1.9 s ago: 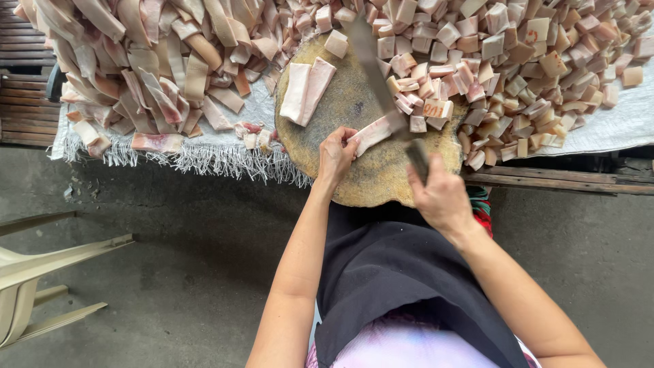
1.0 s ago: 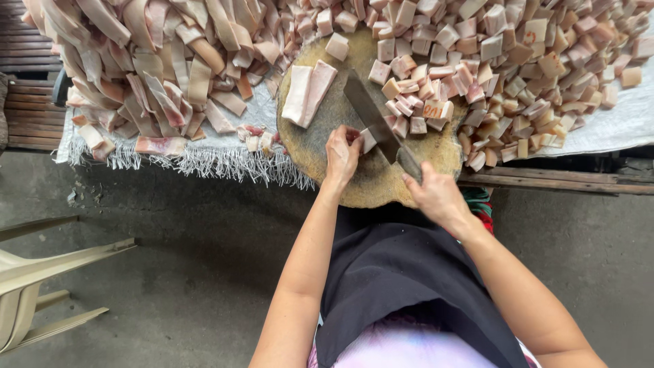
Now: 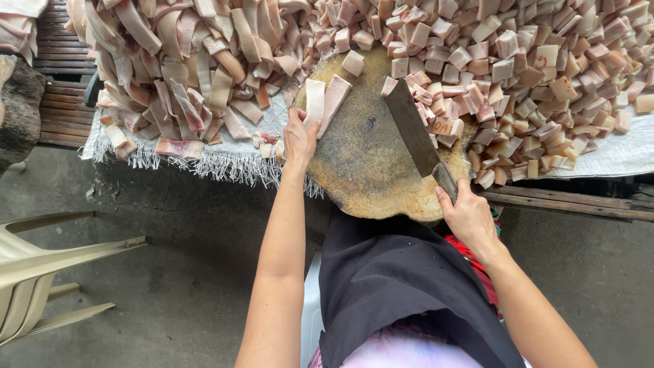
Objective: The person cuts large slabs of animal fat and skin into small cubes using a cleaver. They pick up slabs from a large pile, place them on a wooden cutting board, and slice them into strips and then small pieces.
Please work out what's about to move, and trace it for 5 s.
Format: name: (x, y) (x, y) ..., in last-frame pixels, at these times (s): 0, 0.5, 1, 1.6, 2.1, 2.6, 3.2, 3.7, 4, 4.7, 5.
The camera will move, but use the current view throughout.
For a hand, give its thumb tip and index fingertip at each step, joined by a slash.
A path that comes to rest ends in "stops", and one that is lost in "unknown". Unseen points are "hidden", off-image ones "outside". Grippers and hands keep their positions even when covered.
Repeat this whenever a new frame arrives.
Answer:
steel cleaver: (417, 138) (411, 134) (394, 113) (405, 98) (408, 108) (396, 140) (385, 138) (393, 161) (404, 161) (398, 115) (369, 110)
wide white pork fat strip: (315, 102) (377, 156) (379, 152) (375, 153) (379, 152) (378, 156) (376, 152) (374, 156) hidden hidden hidden
long pink pork fat strip: (333, 103) (333, 103) (333, 103) (333, 103) (333, 103) (333, 103) (333, 103) (333, 103) (330, 104) (352, 146) (352, 145)
heap of pork fat cubes: (439, 104) (420, 105) stops
left hand: (318, 121)/(303, 115) (364, 160)/(357, 156) (359, 159)/(356, 155) (363, 155)/(360, 155) (371, 153)/(367, 151) (372, 152)/(368, 149) (374, 151)/(369, 143) (312, 121)/(302, 113) (327, 126)/(318, 122) (334, 156)/(331, 152) (334, 159)/(330, 154)
right hand: (438, 189)/(454, 191) (432, 185)/(447, 186) (418, 184)/(431, 177) (425, 176)/(437, 169) (432, 179)/(445, 174) (419, 192)/(431, 193) (408, 189)/(424, 187) (427, 212)/(436, 205) (435, 202)/(448, 199) (420, 174)/(431, 172) (394, 171)/(406, 172)

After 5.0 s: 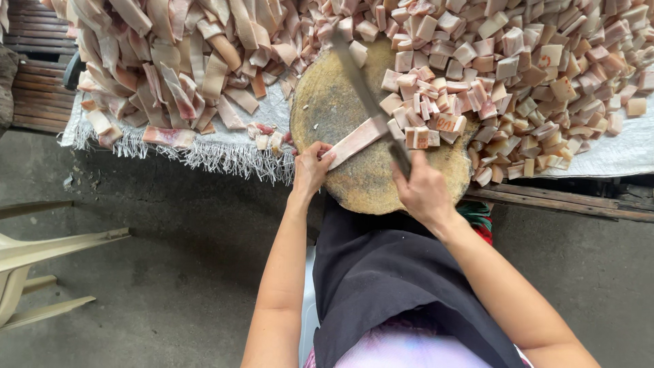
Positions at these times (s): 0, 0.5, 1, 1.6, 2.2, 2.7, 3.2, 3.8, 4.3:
steel cleaver: (372, 104) (402, 73) (390, 105) (371, 125) (360, 126) (368, 160) (391, 96) (390, 97) (388, 103)
pink and white pork fat strip: hidden hidden hidden hidden hidden hidden hidden (263, 81) (258, 69)
left hand: (332, 153)/(329, 148) (338, 149)/(335, 144) (340, 147)/(337, 144) (342, 143)/(340, 140) (347, 137)/(343, 134) (293, 101)/(287, 93) (287, 59)/(279, 30) (266, 90)/(268, 94) (260, 92)/(268, 103)
right hand: (395, 168)/(407, 169) (416, 148)/(427, 146) (412, 161)/(423, 168) (398, 173)/(413, 173) (385, 176)/(400, 174) (403, 203)/(414, 195) (409, 146)/(427, 146) (410, 148)/(427, 146) (411, 155)/(428, 144)

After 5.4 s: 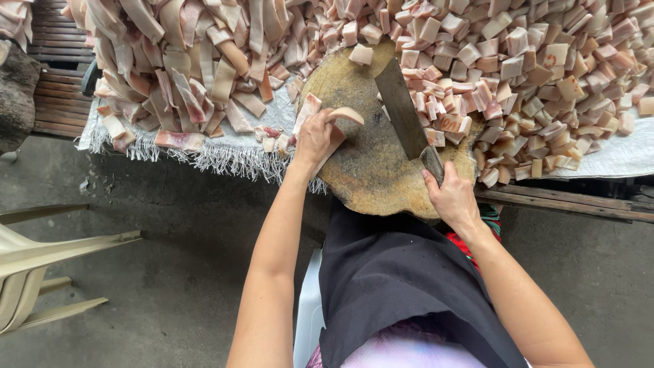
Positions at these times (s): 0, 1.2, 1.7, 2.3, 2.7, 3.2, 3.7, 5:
steel cleaver: (406, 118) (393, 108) (378, 123) (370, 136) (390, 128) (404, 113) (413, 107) (387, 120)
curved pork skin strip: (344, 114) (365, 136) (362, 140) (364, 141) (364, 138) hidden hidden hidden
long red-tinged pork skin strip: (329, 146) (311, 162) (311, 162) (311, 162) (327, 142) (323, 140) (376, 137) (365, 141)
left hand: (334, 122)/(335, 110) (348, 139)/(347, 137) (351, 139)/(349, 136) (355, 138)/(354, 135) (334, 145)/(325, 129) (318, 151)/(315, 138) (356, 136)/(348, 134) (343, 150)/(341, 148)
right hand: (424, 172)/(440, 173) (417, 161)/(431, 158) (404, 174)/(420, 176) (390, 182)/(409, 179) (419, 194)/(427, 184) (433, 159)/(450, 155) (435, 161)/(448, 167) (412, 171)/(426, 172)

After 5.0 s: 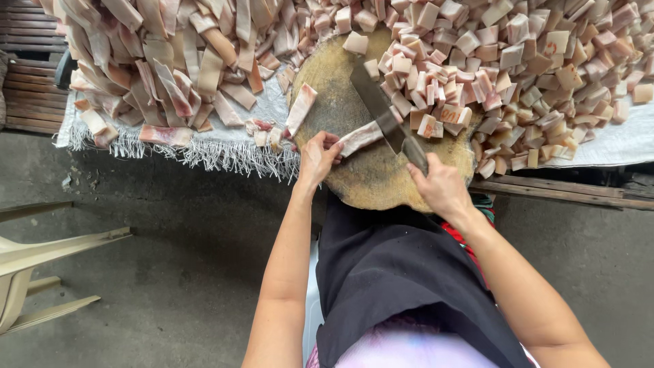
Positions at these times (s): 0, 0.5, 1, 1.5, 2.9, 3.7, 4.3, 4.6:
steel cleaver: (385, 116) (377, 122) (404, 78) (393, 105) (399, 78) (434, 73) (399, 85) (361, 127)
pink and white pork fat strip: (299, 109) (299, 109) (299, 109) (299, 109) (364, 131) (362, 138) stops
left hand: (340, 146)/(338, 144) (352, 141)/(349, 140) (355, 139)/(354, 135) (348, 135)/(343, 122) (352, 140)/(346, 137) (346, 144)/(341, 143) (350, 141)/(346, 139) (350, 140)/(346, 138)
right hand: (410, 166)/(425, 167) (399, 170)/(416, 169) (423, 161)/(437, 157) (417, 173)/(429, 175) (426, 161)/(439, 147) (443, 147)/(452, 147) (423, 157)/(433, 151) (386, 176)/(402, 171)

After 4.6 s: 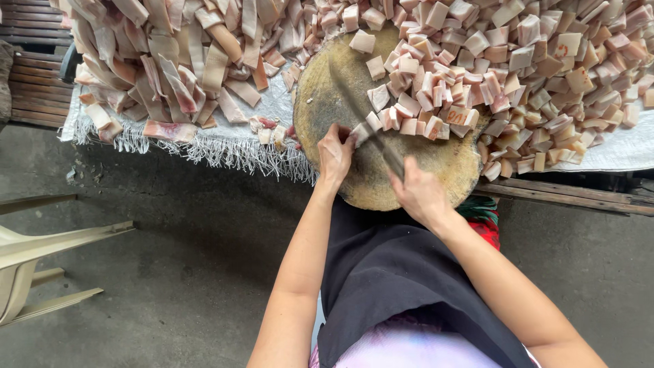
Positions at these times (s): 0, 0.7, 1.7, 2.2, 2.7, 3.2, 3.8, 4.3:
steel cleaver: (366, 123) (483, 94) (503, 74) (391, 114) (390, 107) (366, 128) (429, 104) (427, 103)
bunch of pork skin strips: hidden hidden hidden hidden outside (249, 21) (307, 101) (309, 123)
heap of pork fat cubes: (427, 98) (434, 89) (430, 17) (395, 27) stops
left hand: (354, 135)/(350, 134) (433, 154)/(406, 106) (408, 51)/(435, 10) (284, 7)/outside outside (246, 17)/(248, 9) (328, 104)/(308, 71) (323, 106)/(329, 94)
right hand: (390, 172)/(406, 168) (485, 167)/(500, 160) (495, 148)/(502, 148) (415, 161)/(425, 152) (410, 154)/(422, 151) (401, 165)/(410, 155) (448, 161)/(462, 159) (444, 159)/(461, 161)

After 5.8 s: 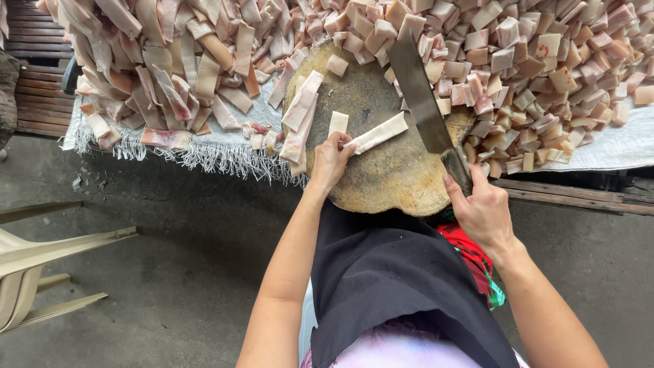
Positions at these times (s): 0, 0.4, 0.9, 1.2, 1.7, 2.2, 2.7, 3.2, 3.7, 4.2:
steel cleaver: (425, 107) (401, 125) (409, 100) (412, 116) (389, 124) (393, 130) (418, 122) (403, 79) (407, 104) (390, 120)
narrow pale pork skin strip: (376, 134) (374, 142) (390, 133) (379, 140) (382, 136) (402, 121) hidden hidden hidden hidden
flat white pork fat strip: (337, 127) (337, 127) (337, 127) (337, 127) (337, 127) (326, 135) (358, 137) (361, 139) (355, 141) (356, 135)
left hand: (353, 146)/(347, 140) (353, 146)/(349, 142) (365, 142)/(363, 141) (366, 141)/(363, 138) (369, 135)/(366, 132) (334, 159)/(318, 145) (356, 140)/(361, 136) (347, 155)/(341, 145) (348, 149)/(343, 146) (351, 143)/(347, 138)
right hand: (446, 178)/(459, 169) (427, 179)/(440, 183) (426, 170)/(442, 167) (434, 173)/(446, 166) (410, 179)/(428, 175) (419, 192)/(431, 185) (438, 178)/(451, 176) (430, 167)/(445, 157) (429, 165)/(442, 166) (417, 173)/(433, 174)

